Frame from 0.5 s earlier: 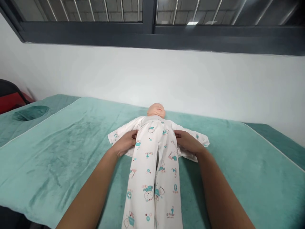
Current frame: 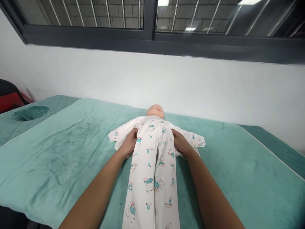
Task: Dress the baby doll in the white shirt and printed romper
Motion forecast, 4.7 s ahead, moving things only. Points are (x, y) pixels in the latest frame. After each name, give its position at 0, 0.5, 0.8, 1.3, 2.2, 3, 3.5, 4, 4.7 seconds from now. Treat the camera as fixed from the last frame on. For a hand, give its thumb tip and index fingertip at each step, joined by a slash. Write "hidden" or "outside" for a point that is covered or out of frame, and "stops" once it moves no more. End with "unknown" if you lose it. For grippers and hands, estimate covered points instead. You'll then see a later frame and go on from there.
white printed baby shirt: (155, 119) (155, 119) (155, 119) (155, 119) (155, 119) (155, 119) (127, 141) (165, 143) (155, 138)
printed romper pants: (153, 170) (151, 167) (152, 168) (153, 168) (157, 172) (156, 179) stops
left hand: (146, 137)/(143, 136) (143, 136)/(144, 137) (146, 140)/(148, 139) (148, 142)/(149, 134) unknown
right hand: (168, 137)/(164, 135) (168, 135)/(167, 136) (169, 144)/(164, 141) (160, 164)/(155, 157) (169, 161)/(163, 157) (199, 158)/(195, 153) (199, 139)/(198, 144) (170, 120)/(172, 128) (162, 123)/(164, 126)

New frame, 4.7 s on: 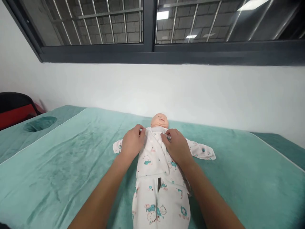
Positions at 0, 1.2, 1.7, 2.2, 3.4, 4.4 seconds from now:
left hand: (145, 132)/(146, 132) (158, 126)/(160, 129) (161, 124)/(161, 128) (158, 126)/(158, 126) stops
right hand: (163, 133)/(166, 136) (160, 129)/(164, 133) (164, 125)/(163, 124) (160, 129)/(159, 126) (163, 127)/(163, 129) (159, 128)/(159, 127)

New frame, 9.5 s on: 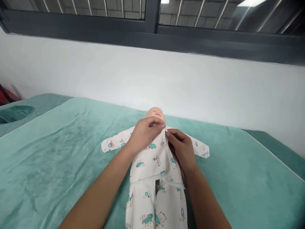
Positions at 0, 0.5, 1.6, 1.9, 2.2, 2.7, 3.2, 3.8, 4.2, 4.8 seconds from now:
white printed baby shirt: (156, 152) (158, 152) (158, 155) (157, 155) (157, 154) (157, 154) (156, 161) stops
left hand: (165, 127)/(164, 130) (167, 129)/(166, 131) (162, 137)/(161, 133) (159, 138)/(159, 133) (160, 136)/(158, 133) (159, 132)/(159, 132) (164, 153)/(161, 155) (161, 147)/(158, 148) (162, 148)/(158, 150) (164, 144)/(162, 146)
right hand: (167, 132)/(165, 134) (169, 131)/(168, 132) (163, 137)/(165, 134) (163, 137)/(164, 134) (165, 134)/(164, 134) (166, 134)/(168, 142) (165, 153)/(167, 158) (165, 143)/(171, 151) (163, 145)/(170, 152) (164, 143)/(165, 150)

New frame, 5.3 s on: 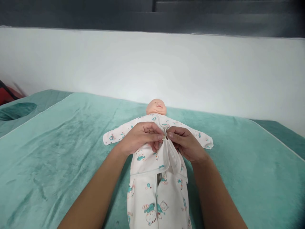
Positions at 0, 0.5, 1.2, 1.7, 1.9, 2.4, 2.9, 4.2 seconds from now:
white printed baby shirt: (160, 153) (160, 151) (157, 148) (157, 148) (157, 148) (157, 148) (157, 146) (157, 145)
left hand: (164, 137)/(163, 137) (164, 136)/(161, 137) (163, 135)/(162, 134) (161, 133)/(160, 134) (161, 133)/(160, 133) (160, 134)/(159, 130) (161, 133)/(161, 129) (116, 149)/(111, 137)
right hand: (168, 133)/(170, 141) (165, 138)/(167, 141) (157, 137)/(166, 138) (157, 141)/(165, 137) (159, 139)/(165, 137) (160, 139)/(166, 136) (161, 137)/(165, 136) (203, 154)/(202, 149)

